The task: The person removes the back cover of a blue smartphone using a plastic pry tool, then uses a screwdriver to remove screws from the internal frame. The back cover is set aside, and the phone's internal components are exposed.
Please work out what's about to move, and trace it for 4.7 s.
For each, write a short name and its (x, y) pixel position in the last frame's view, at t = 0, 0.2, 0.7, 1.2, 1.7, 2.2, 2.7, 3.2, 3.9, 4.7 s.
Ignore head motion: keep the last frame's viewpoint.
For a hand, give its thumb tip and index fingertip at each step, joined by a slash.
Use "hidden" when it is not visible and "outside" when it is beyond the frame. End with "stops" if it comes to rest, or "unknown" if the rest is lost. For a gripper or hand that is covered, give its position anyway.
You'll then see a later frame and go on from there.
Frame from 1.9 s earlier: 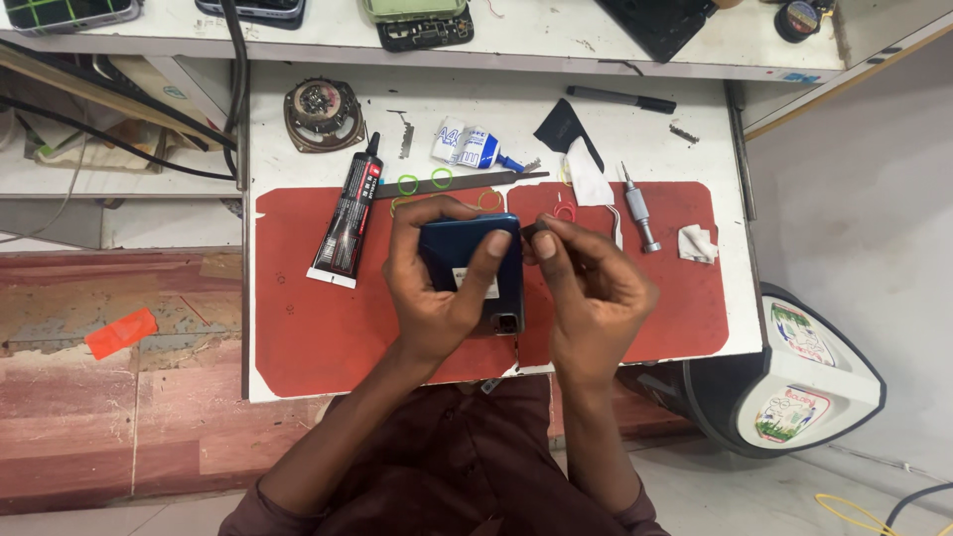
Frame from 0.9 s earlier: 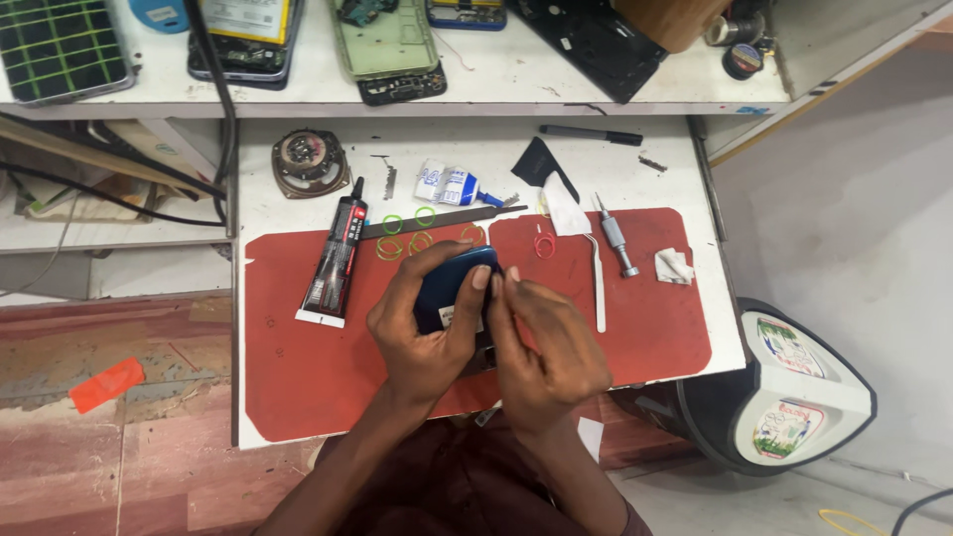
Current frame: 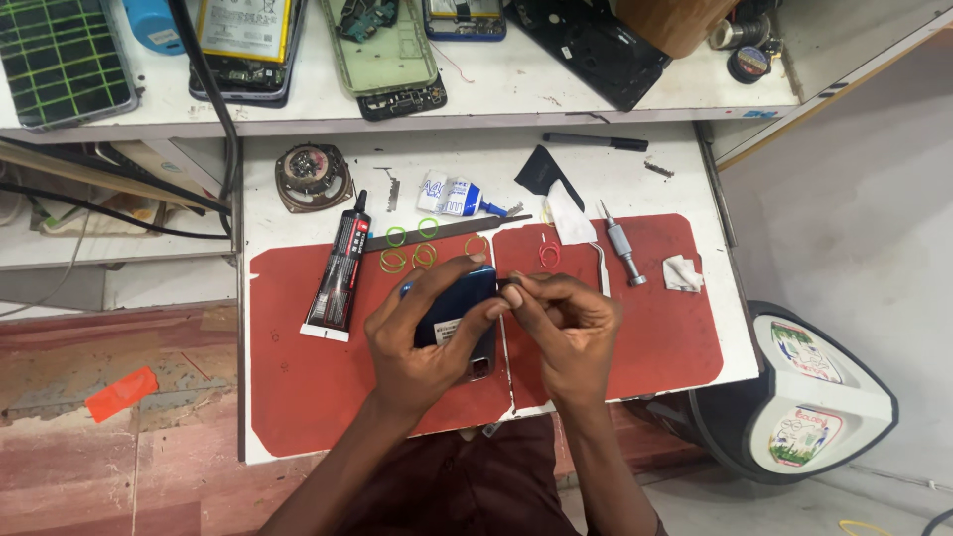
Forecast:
blue smartphone: (457, 319) (455, 321) (463, 325) (464, 324) (472, 327) (485, 327) (497, 331) (494, 327) (518, 326) (519, 328)
small dark pry pick: (505, 283) (507, 290) (516, 297) (510, 299) (520, 311) (530, 316) (542, 319) (541, 314) (564, 321) hidden
left hand: (502, 303)/(471, 259) (508, 317)/(472, 262) (517, 342)/(493, 269) (507, 333)/(498, 278) (514, 347)/(513, 293) (520, 355)/(522, 292) (524, 353)/(527, 294) (515, 337)/(493, 259) (541, 346)/(530, 275) (540, 350)/(537, 283)
right hand: (513, 295)/(517, 277) (516, 302)/(521, 289) (527, 305)/(531, 295) (525, 309)/(530, 291) (529, 318)/(536, 303) (541, 317)/(547, 303) (556, 321)/(560, 302) (555, 330)/(551, 296) (572, 322)/(573, 299) (566, 320)/(563, 311)

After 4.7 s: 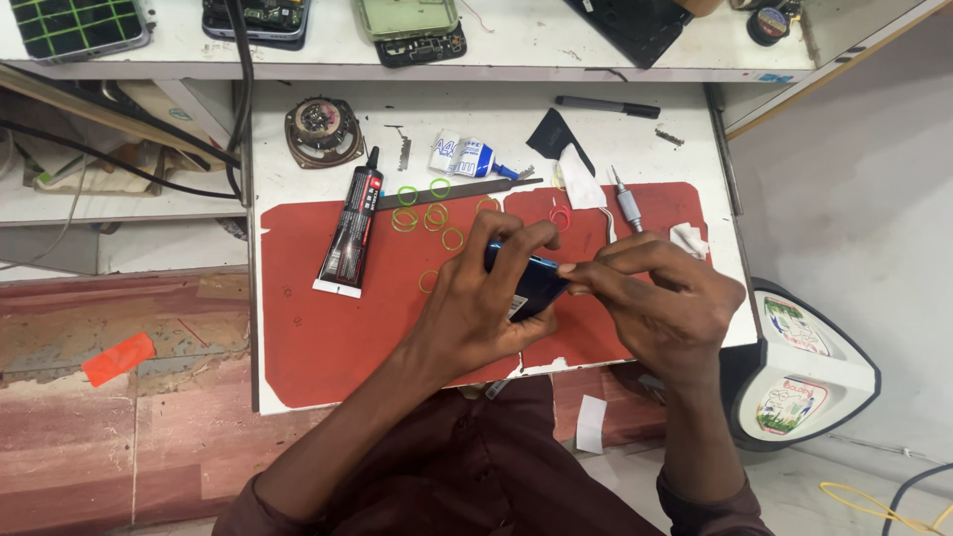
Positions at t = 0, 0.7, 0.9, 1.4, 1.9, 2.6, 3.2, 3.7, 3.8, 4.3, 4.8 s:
blue smartphone: (529, 283) (536, 292) (534, 299) (544, 299) (546, 311) (546, 302) (523, 285) (503, 287) (503, 290) (510, 299) (493, 307)
small dark pry pick: hidden hidden hidden hidden hidden hidden (578, 262) (558, 236) (554, 237) (568, 239) (548, 250)
left hand: (548, 306)/(549, 236) (555, 313)/(551, 249) (549, 318)/(552, 239) (555, 322)/(568, 240) (560, 341)/(568, 244) (562, 329)/(550, 231) (557, 303)/(530, 232) (549, 289)/(513, 214) (556, 290)/(518, 219) (513, 245)/(517, 213) (478, 225)/(488, 207)
right hand: (577, 273)/(575, 262) (581, 271)/(574, 258) (584, 278)/(570, 262) (600, 272)/(584, 259) (588, 284)/(571, 280) (569, 275)/(567, 260) (589, 263)/(590, 239) (569, 244)/(564, 222) (564, 244)/(561, 224) (576, 241)/(569, 227) (556, 261)/(551, 241)

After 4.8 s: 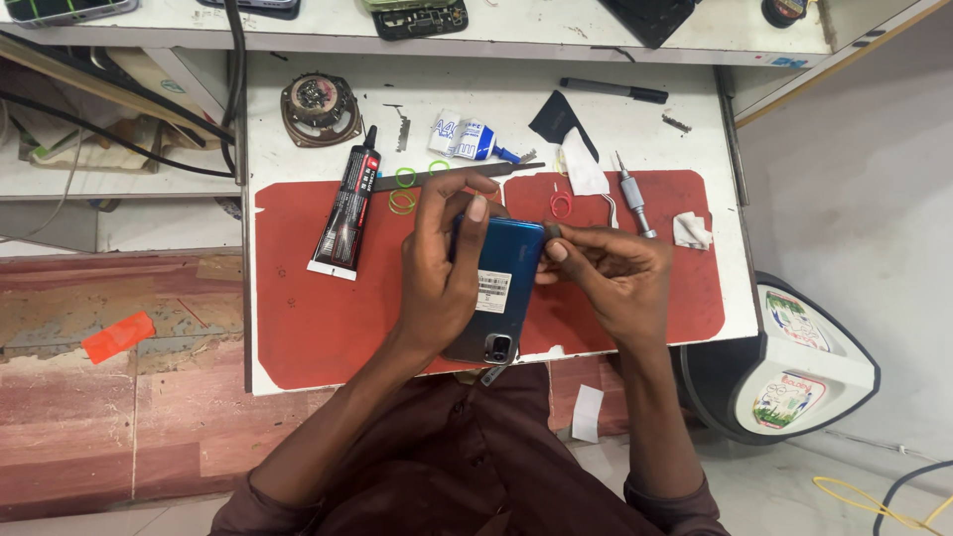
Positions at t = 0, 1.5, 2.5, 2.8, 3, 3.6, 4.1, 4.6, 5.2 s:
blue smartphone: (493, 289) (465, 244) (473, 244) (476, 247) (482, 255) (493, 261) (503, 265) (494, 285) (488, 279)
black plastic card with red and yellow print: hidden hidden (687, 365) (840, 401) (791, 286) (609, 242) (603, 253) (596, 291) (593, 298)
small red work mat: (596, 283) (596, 283) (648, 296) (593, 333) stops
left hand: (480, 203)/(490, 186) (484, 216)/(451, 183) (487, 222)/(464, 187) (492, 224)/(470, 192) (509, 234)/(483, 191) (536, 263)/(499, 204) (539, 267)/(512, 215) (539, 298)/(501, 205) (519, 251)/(529, 260)
right hand: (558, 244)/(554, 224) (525, 270)/(539, 234) (704, 364)/(697, 367) (907, 443)/(909, 455) (819, 387)/outside (683, 292)/(702, 266) (621, 294)/(639, 248) (576, 274)/(574, 253) (602, 271)/(566, 254)

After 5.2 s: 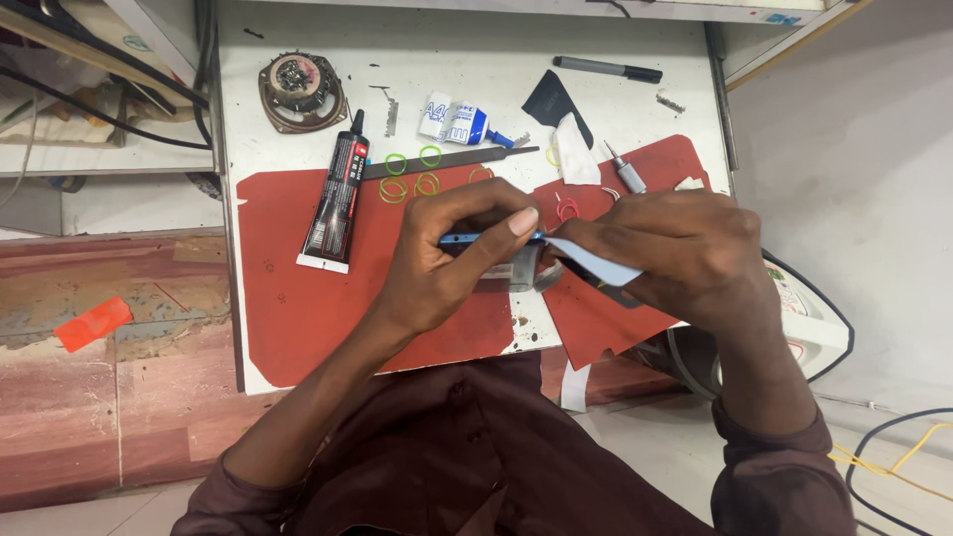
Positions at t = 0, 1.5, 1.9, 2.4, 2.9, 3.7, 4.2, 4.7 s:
blue smartphone: (491, 250) (511, 263) (527, 263) (540, 268) (543, 273) (521, 285) (494, 315) (490, 336)
black plastic card with red and yellow print: (599, 268) (598, 287) (601, 242) (587, 246) (593, 264) (617, 216) (597, 237) (603, 262)
left hand: (524, 220)/(533, 230) (498, 197)/(561, 237) (518, 166)/(604, 206) (530, 178)/(580, 194) (552, 183)/(559, 259) (514, 214)/(555, 298) (515, 227)/(527, 325) (525, 256)/(555, 295)
right hand: (606, 240)/(572, 223) (565, 268)/(568, 261) (576, 244)/(613, 224) (588, 238)/(620, 230) (601, 247)/(565, 229) (579, 189)/(583, 179) (570, 215)/(567, 208) (581, 244)/(596, 235)

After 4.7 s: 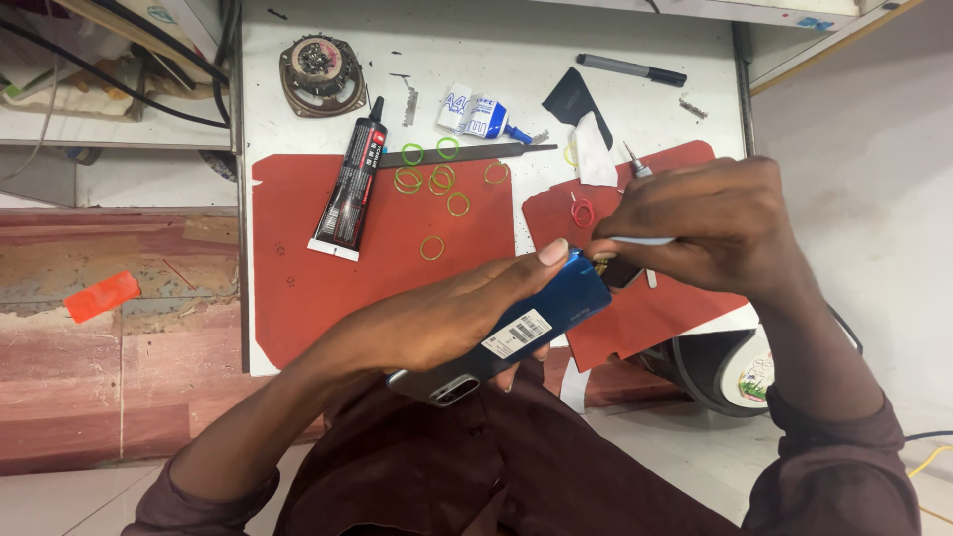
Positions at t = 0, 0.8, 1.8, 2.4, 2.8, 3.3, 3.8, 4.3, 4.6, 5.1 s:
blue smartphone: (506, 328) (510, 346) (471, 332) (465, 330) (508, 198) (391, 195) (416, 190) (427, 184) (425, 193) (431, 195)
black plastic card with red and yellow print: (625, 259) (629, 277) (590, 272) (600, 258) (633, 276) (523, 319) (542, 338) (537, 330) (524, 332) (526, 335)
left hand: (549, 248)/(572, 291) (570, 262)/(603, 275) (541, 241)/(520, 320) (526, 230)/(532, 303) (273, 28)/(488, 81) (263, 219)/(396, 125) (307, 148)/(451, 142) (331, 123)/(420, 60) (335, 140)/(469, 156) (343, 151)/(461, 172)
right hand: (604, 240)/(619, 232) (609, 263)/(606, 241) (597, 264)/(571, 242) (565, 244)/(556, 245) (605, 217)/(593, 221) (526, 245)/(519, 296) (518, 264)/(520, 306) (519, 259)/(511, 278) (511, 264)/(498, 267) (514, 262)/(499, 277)

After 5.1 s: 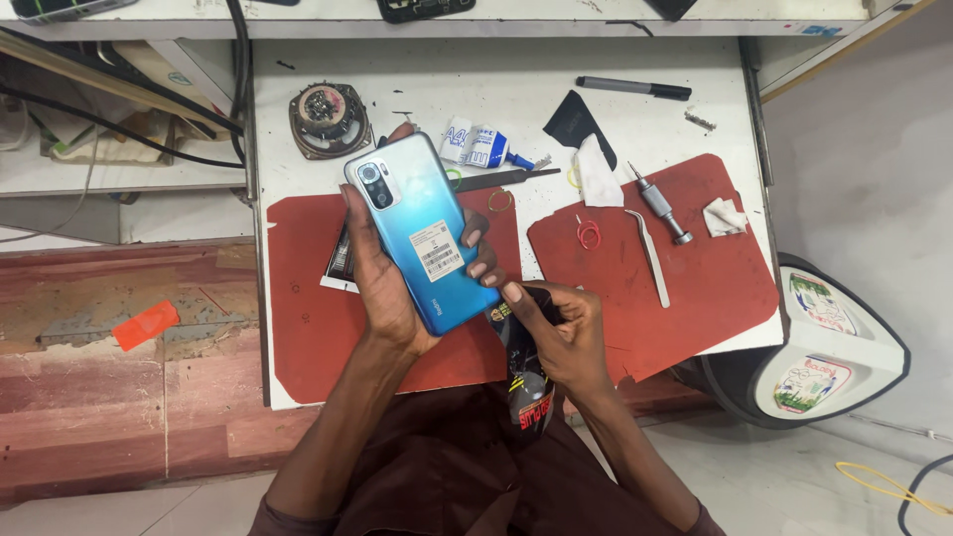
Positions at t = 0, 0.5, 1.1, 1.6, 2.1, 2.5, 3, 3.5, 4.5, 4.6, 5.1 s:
blue smartphone: (421, 234) (415, 236) (419, 241) (423, 254) (428, 253) (420, 252) (418, 257) (401, 267) (381, 251) (385, 248) (417, 277)
small dark pry pick: hidden hidden hidden hidden hidden hidden hidden hidden (580, 281) (578, 268) (554, 243)
black plastic card with red and yellow print: (527, 363) (518, 349) (522, 367) (543, 384) (545, 386) (524, 371) (559, 402) (520, 377) (458, 409) (455, 394) (466, 410)
left hand: (334, 199)/(449, 210) (316, 217)/(439, 196) (332, 206)/(448, 198) (327, 233)/(404, 156) (331, 210)/(471, 184) (317, 217)/(424, 157) (310, 220)/(465, 224) (287, 289)/(348, 189) (390, 244)/(353, 175) (388, 234)/(355, 171) (420, 263)/(392, 212)
right hand: (512, 291)/(498, 305) (515, 277)/(498, 294) (512, 296)/(503, 294) (522, 305)/(519, 298) (526, 311)/(516, 313) (524, 311)/(517, 303) (529, 341)/(530, 332) (527, 316)/(529, 318) (580, 276)/(597, 268) (583, 269)/(592, 257) (570, 254)/(559, 245)

